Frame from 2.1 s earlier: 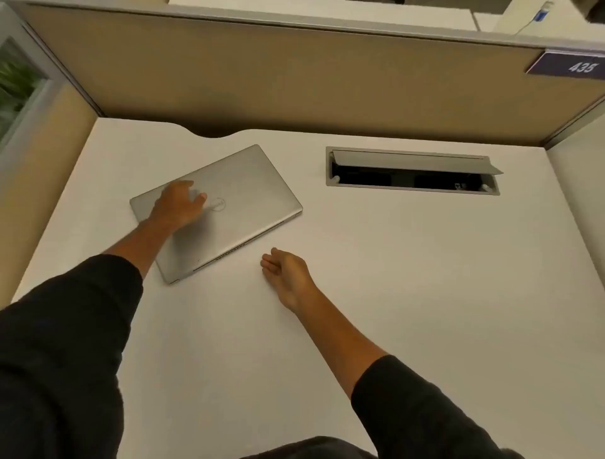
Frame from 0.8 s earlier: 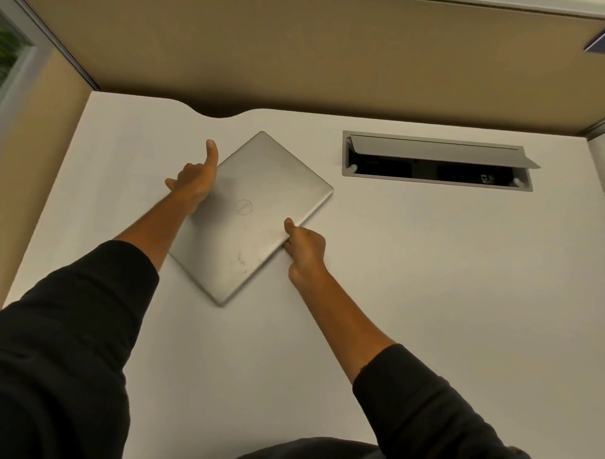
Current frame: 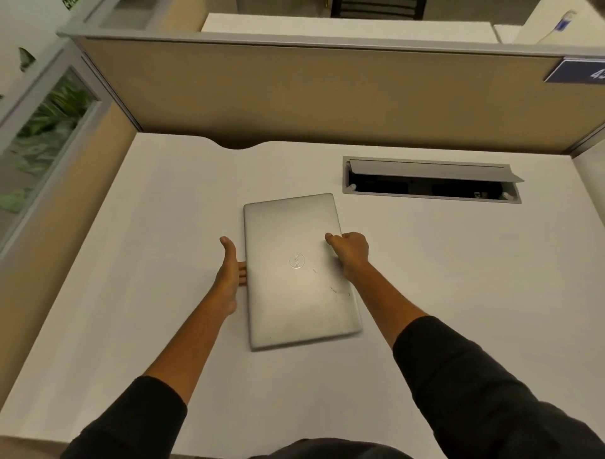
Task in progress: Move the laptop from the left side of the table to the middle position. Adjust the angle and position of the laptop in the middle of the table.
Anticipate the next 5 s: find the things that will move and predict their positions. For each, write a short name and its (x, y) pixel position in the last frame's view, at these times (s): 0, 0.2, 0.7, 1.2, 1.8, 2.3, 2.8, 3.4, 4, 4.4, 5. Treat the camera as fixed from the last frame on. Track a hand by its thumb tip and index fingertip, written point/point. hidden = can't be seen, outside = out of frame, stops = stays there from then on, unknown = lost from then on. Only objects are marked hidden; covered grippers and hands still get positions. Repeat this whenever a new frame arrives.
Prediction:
silver Dell laptop: (298, 265) (300, 270) (299, 272) (298, 272) (299, 269) (308, 276) (332, 273) (342, 274) (343, 273) (347, 269) (363, 251)
left hand: (222, 236)/(256, 266) (219, 247)/(256, 272) (241, 243)/(254, 261) (252, 214)/(253, 227) (253, 213)/(260, 208) (238, 239)/(246, 230) (250, 266)/(255, 256) (261, 279)/(259, 278) (286, 239)/(280, 240) (284, 224)/(291, 240) (287, 210)/(309, 234)
right hand: (328, 237)/(341, 246) (331, 242)/(338, 254) (342, 284)/(345, 281) (355, 337)/(363, 340) (345, 320)/(359, 323) (383, 294)/(387, 305) (411, 252)/(416, 266) (404, 278)/(423, 278) (411, 308)/(427, 317) (411, 292)/(429, 303) (426, 254)/(434, 268)

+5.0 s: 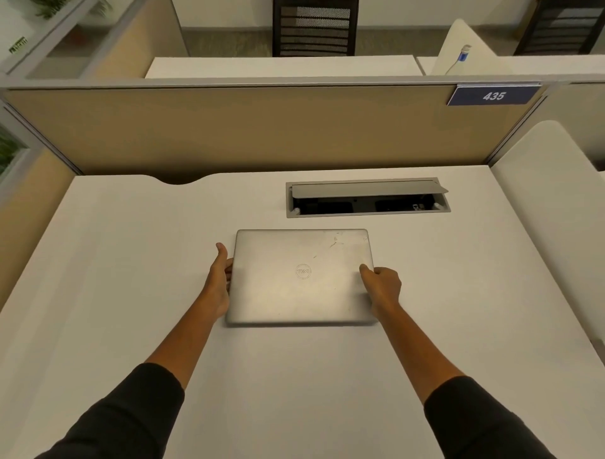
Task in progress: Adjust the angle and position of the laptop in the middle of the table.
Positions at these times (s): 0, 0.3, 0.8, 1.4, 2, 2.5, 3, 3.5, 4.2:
left hand: (222, 241)/(249, 262) (224, 239)/(250, 260) (221, 238)/(251, 258) (217, 240)/(250, 257) (216, 240)/(251, 257) (218, 241)/(252, 258) (218, 242)/(250, 259) (287, 297)/(270, 269) (266, 302)/(245, 278)
right hand: (365, 269)/(372, 282) (364, 263)/(370, 278) (364, 264)/(368, 278) (362, 264)/(366, 273) (361, 265)/(368, 275) (360, 266)/(368, 274) (361, 265)/(366, 274) (306, 296)/(323, 268) (332, 294)/(346, 268)

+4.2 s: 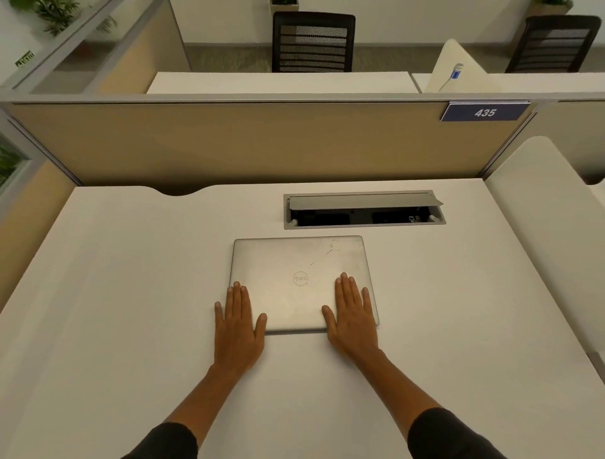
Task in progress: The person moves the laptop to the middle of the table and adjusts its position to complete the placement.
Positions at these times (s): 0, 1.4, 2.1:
left hand: (262, 314)/(242, 290) (260, 322)/(227, 298) (260, 322)/(229, 295)
right hand: (328, 306)/(342, 279) (345, 305)/(373, 281) (348, 306)/(371, 282)

